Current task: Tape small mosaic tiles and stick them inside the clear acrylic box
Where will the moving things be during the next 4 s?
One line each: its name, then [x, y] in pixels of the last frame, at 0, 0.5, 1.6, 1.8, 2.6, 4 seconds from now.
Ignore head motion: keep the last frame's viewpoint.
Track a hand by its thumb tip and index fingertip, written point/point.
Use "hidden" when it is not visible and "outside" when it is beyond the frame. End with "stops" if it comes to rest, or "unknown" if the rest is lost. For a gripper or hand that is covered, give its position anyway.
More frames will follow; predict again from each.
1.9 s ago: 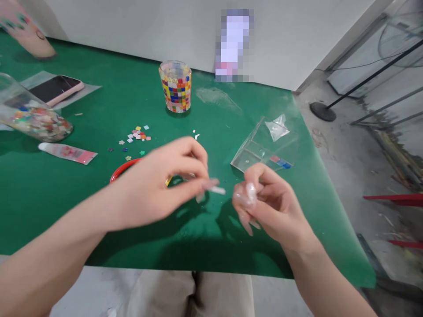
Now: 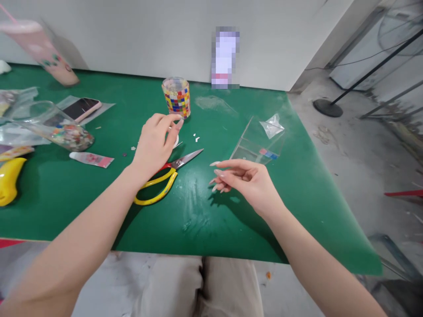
small star-shaped mosaic tile: hidden hidden [221, 183] [220, 182] [225, 184] [238, 196]
left hand: [178, 126]/[182, 125] [233, 181]/[218, 208] [230, 170]/[209, 204] [227, 169]/[209, 205] [228, 173]/[207, 198] [233, 193]/[231, 210]
right hand: [213, 174]/[212, 169] [215, 192]/[218, 164] [222, 186]/[211, 178] [225, 185]/[210, 176] [229, 187]/[220, 174] [236, 199]/[234, 180]

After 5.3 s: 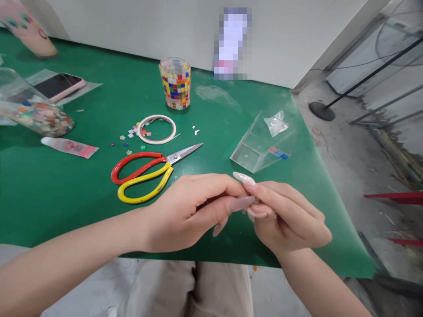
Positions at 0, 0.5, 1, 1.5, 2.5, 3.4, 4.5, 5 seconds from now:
small star-shaped mosaic tile: [255, 201] [265, 205] [260, 204] [259, 206] [257, 206] [260, 207] hidden [259, 206]
left hand: [245, 197]/[248, 220] [255, 202]/[245, 210] [251, 205]/[255, 215] [248, 205]/[253, 220] [252, 212]/[258, 222] [260, 212]/[263, 224] [256, 207]/[263, 221] [252, 206]/[272, 216]
right hand: [252, 202]/[256, 184] [262, 203]/[258, 184] [257, 206]/[254, 180] [251, 206]/[252, 182] unknown

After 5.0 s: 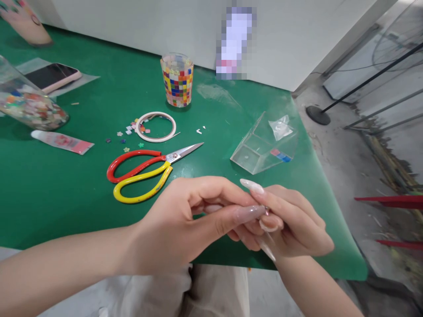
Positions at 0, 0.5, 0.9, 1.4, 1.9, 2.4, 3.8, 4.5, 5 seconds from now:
small star-shaped mosaic tile: [267, 212] [266, 210] [265, 210] [271, 189] [275, 175] hidden hidden hidden hidden
left hand: [258, 212]/[283, 224] [260, 210]/[288, 222] [258, 207]/[284, 220] [262, 203]/[266, 216] [231, 182]/[241, 181] [224, 172]/[222, 163] [216, 154]/[212, 140] unknown
right hand: [256, 214]/[264, 181] [252, 208]/[263, 182] [252, 204]/[263, 185] [244, 202]/[257, 181] [272, 178]/[271, 162] [165, 233]/[145, 236] unknown

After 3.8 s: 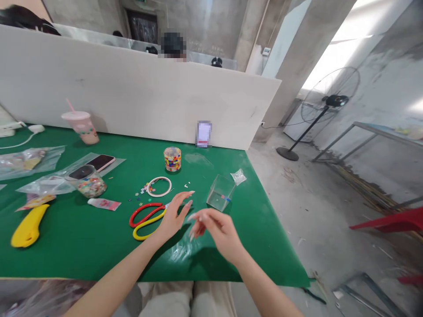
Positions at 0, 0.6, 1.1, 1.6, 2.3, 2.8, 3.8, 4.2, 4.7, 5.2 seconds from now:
small star-shaped mosaic tile: hidden [235, 173] hidden hidden [234, 168] [239, 170] [234, 168] [232, 167] [226, 168] [230, 166]
left hand: [194, 201]/[193, 194] [226, 165]/[240, 186] [217, 161]/[215, 178] [226, 164]/[227, 181] [227, 175]/[233, 178] [230, 178]/[242, 177] unknown
right hand: [205, 212]/[194, 220] [237, 174]/[223, 165] [213, 181]/[214, 157] [234, 168]/[222, 160] [239, 166]/[227, 158] [246, 170]/[231, 158] [243, 175]/[235, 162] [230, 169]/[225, 152] [224, 172]/[219, 155] [230, 167]/[220, 157]

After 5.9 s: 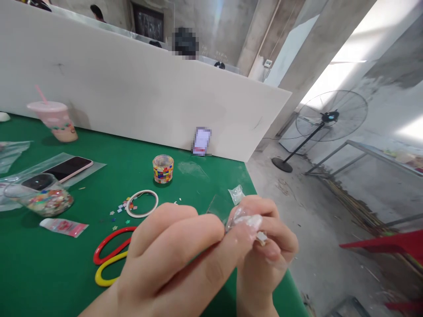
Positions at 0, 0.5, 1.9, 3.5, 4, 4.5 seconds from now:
small star-shaped mosaic tile: [261, 238] [263, 251] [268, 259] [245, 238] [243, 223] [238, 220]
left hand: [225, 245]/[250, 233] [232, 267]/[252, 245] unknown
right hand: [260, 247]/[237, 234] [255, 266]/[241, 242] [265, 268]/[249, 232] [261, 248]/[220, 217] [249, 221]/[216, 205] [244, 218]/[218, 205]

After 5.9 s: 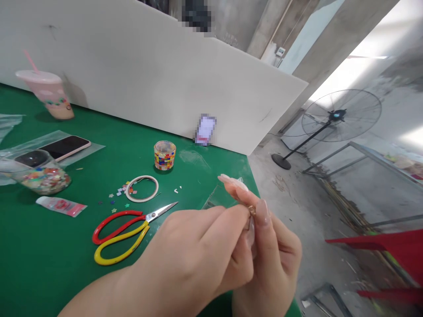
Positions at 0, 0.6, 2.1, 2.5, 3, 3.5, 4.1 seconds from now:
small star-shaped mosaic tile: [252, 210] [241, 208] [238, 209] [244, 211] [249, 210] [248, 211] [237, 210]
left hand: [226, 218]/[233, 241] [222, 219]/[226, 240] [213, 228]/[212, 252] [217, 220]/[222, 240] [219, 220]/[228, 240] [226, 221]/[230, 237] [213, 222]/[221, 247]
right hand: [252, 208]/[233, 191] [236, 210]/[226, 192] [235, 215]/[227, 189] [236, 210]/[222, 196] [250, 207]/[228, 197] [250, 205]/[220, 196] [230, 210]/[219, 197]

